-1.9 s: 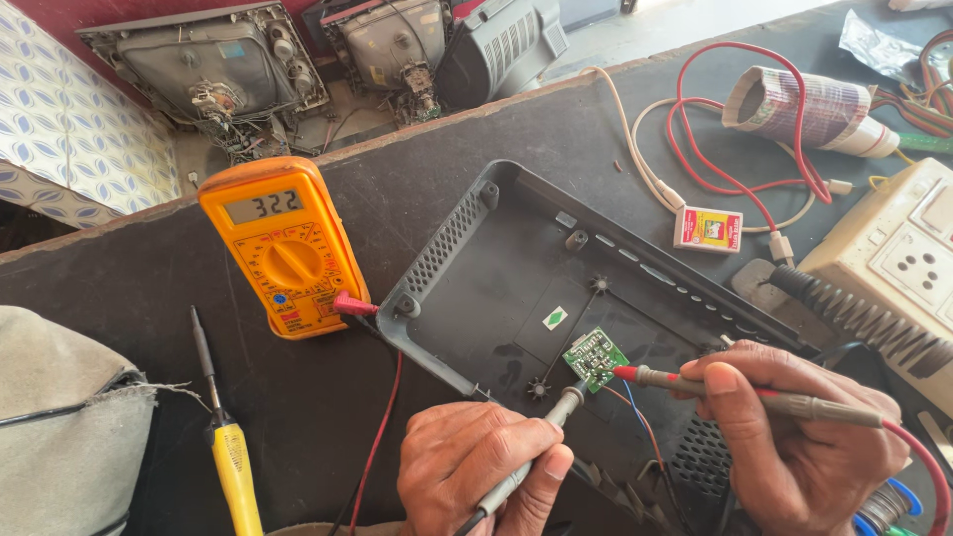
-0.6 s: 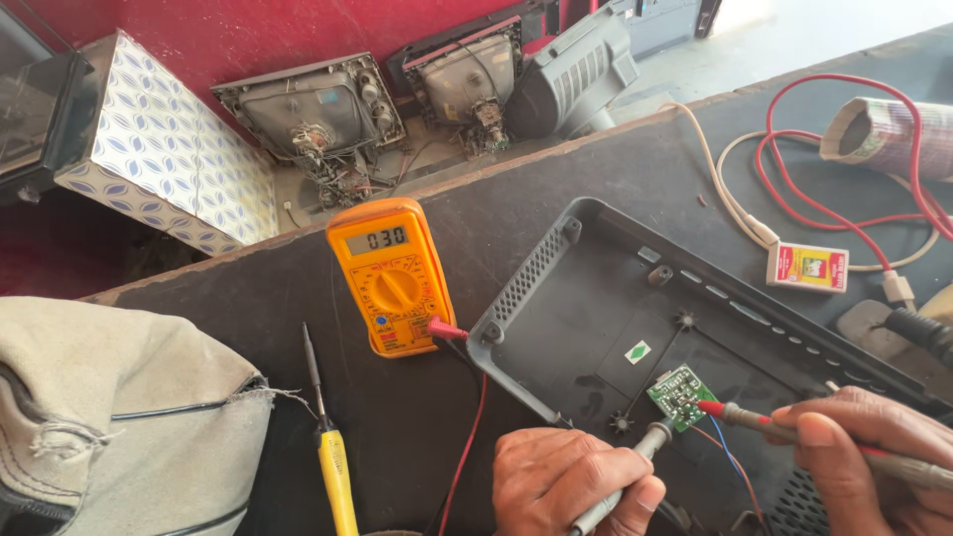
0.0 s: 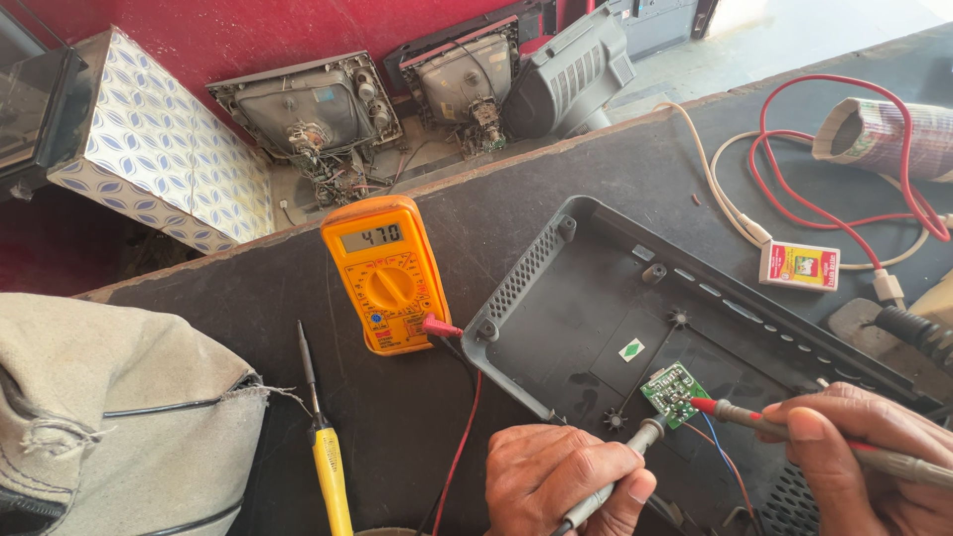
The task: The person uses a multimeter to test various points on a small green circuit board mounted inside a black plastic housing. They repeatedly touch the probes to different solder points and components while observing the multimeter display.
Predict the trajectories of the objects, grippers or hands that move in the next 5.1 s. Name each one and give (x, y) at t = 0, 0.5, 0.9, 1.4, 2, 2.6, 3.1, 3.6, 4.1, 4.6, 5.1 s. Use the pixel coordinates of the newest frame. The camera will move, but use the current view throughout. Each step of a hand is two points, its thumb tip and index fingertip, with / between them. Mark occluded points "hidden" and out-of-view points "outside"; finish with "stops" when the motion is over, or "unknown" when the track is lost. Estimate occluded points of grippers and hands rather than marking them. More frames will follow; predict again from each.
red-tipped multimeter probe with red lead: (837, 444) (845, 442) (846, 441) (847, 443) (900, 442) (881, 440) (873, 437) (875, 437) (868, 437) stops
right hand: (798, 405)/(783, 406) (804, 403)/(790, 406) (801, 403)/(789, 404) (803, 400)/(788, 403) (863, 391)/(830, 391) (845, 389)/(825, 391) (838, 388)/(819, 387) (843, 389)/(823, 388) (834, 391)/(817, 389) (830, 391)/(811, 386) (824, 386)/(803, 386)

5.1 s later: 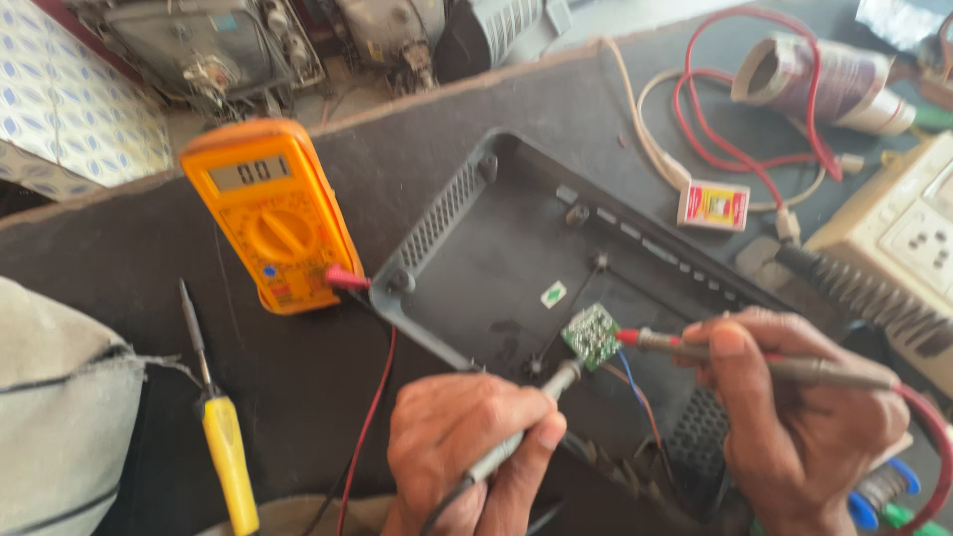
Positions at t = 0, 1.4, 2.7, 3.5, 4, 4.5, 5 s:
red-tipped multimeter probe with red lead: (762, 362) (781, 337) (776, 331) (774, 325) (768, 318) (761, 318) (757, 317)
grey multimeter probe with black lead: (524, 421) (522, 385) (534, 394) (542, 394) (539, 388) stops
left hand: (559, 407)/(541, 402) (550, 371)/(539, 382) (560, 380)/(552, 390) stops
right hand: (733, 318)/(714, 319) (764, 311)/(721, 322) (752, 294)/(718, 305) (755, 289)/(726, 295) (751, 283)/(719, 290) (740, 286)/(714, 293) (740, 284)/(708, 292)

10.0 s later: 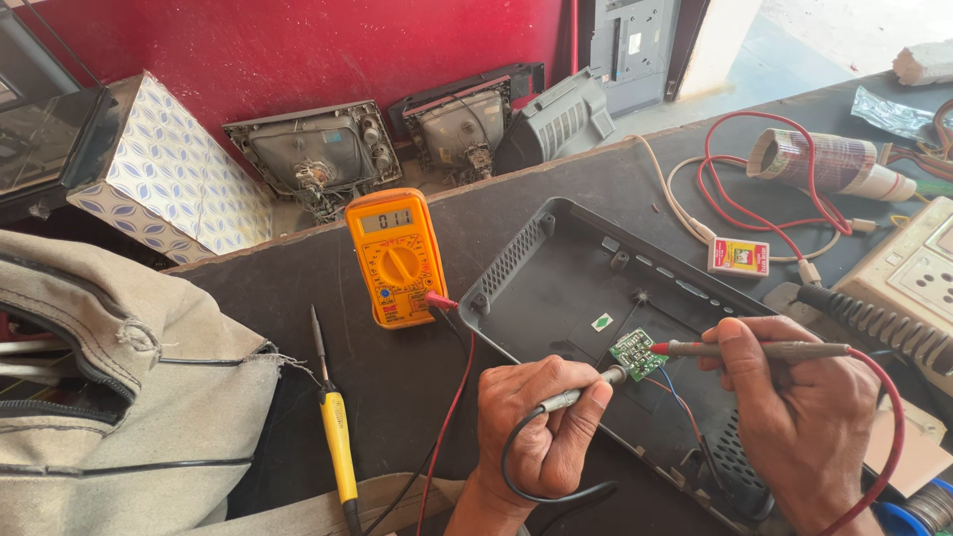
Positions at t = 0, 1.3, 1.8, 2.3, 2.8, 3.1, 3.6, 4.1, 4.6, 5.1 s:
red-tipped multimeter probe with red lead: (752, 350) (741, 346) (741, 347) (740, 345) (741, 345) (742, 345) (743, 344) (738, 345) (732, 348) (729, 348)
right hand: (730, 324)/(715, 333) (721, 321)/(706, 331) (720, 324)/(704, 331) (720, 322)/(706, 332) (723, 318)/(707, 330) (721, 320)/(706, 331) (722, 319)/(706, 330) (721, 319)/(704, 328) (709, 323)/(692, 337) (708, 322)/(692, 336)

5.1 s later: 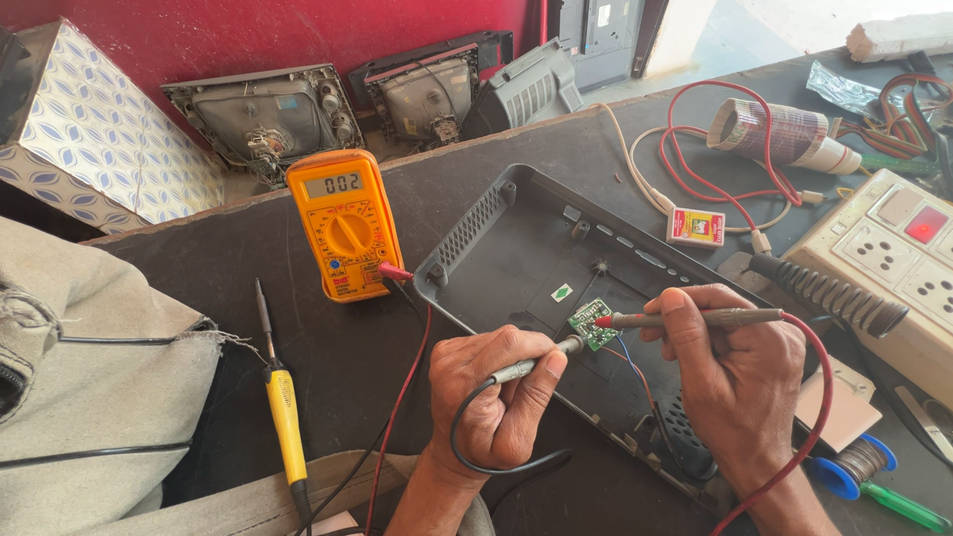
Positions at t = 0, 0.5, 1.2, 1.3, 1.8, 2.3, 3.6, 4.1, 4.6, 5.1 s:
red-tipped multimeter probe with red lead: (689, 319) (691, 318) (689, 317) (689, 319) (686, 318) (684, 318) (695, 317) (706, 317) (711, 319) (716, 320)
right hand: (670, 293)/(654, 308) (671, 293)/(655, 307) (669, 294)/(653, 306) (668, 293)/(653, 307) (664, 293)/(649, 308) (665, 293)/(647, 308) (678, 292)/(660, 308) (688, 290)/(669, 306) (695, 289)/(672, 307) (701, 289)/(676, 307)

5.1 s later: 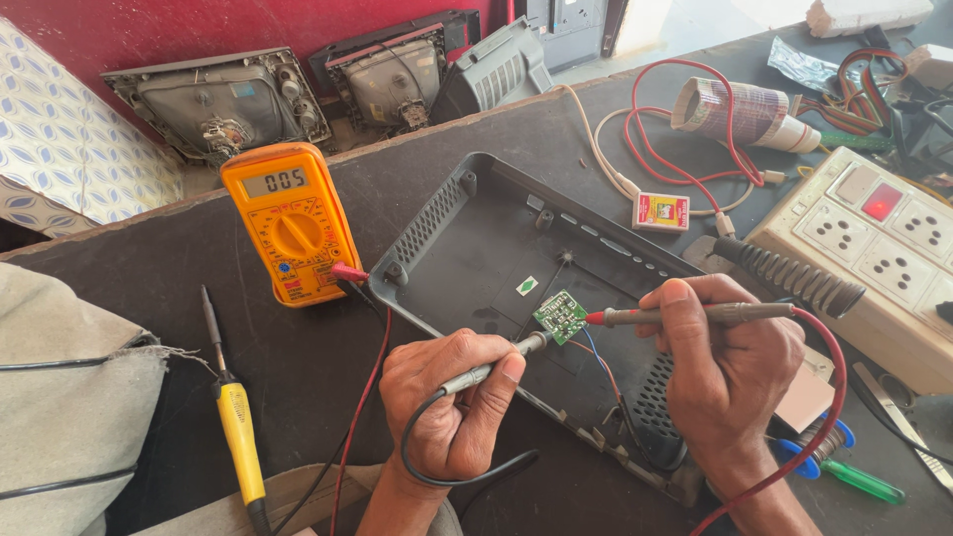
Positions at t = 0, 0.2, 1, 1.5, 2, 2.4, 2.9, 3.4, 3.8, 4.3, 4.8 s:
red-tipped multimeter probe with red lead: (691, 314) (699, 316) (698, 325) (679, 322) (677, 321) (676, 321) (675, 322) (674, 320) (665, 316) (673, 325) (675, 317)
right hand: (676, 283)/(651, 301) (683, 283)/(660, 299) (685, 297)/(660, 306) (665, 293)/(646, 301) (663, 293)/(642, 303) (658, 293)/(642, 305) (659, 295)/(643, 306) (659, 292)/(640, 301) (650, 292)/(637, 301) (656, 302)/(641, 311) (661, 292)/(646, 303)

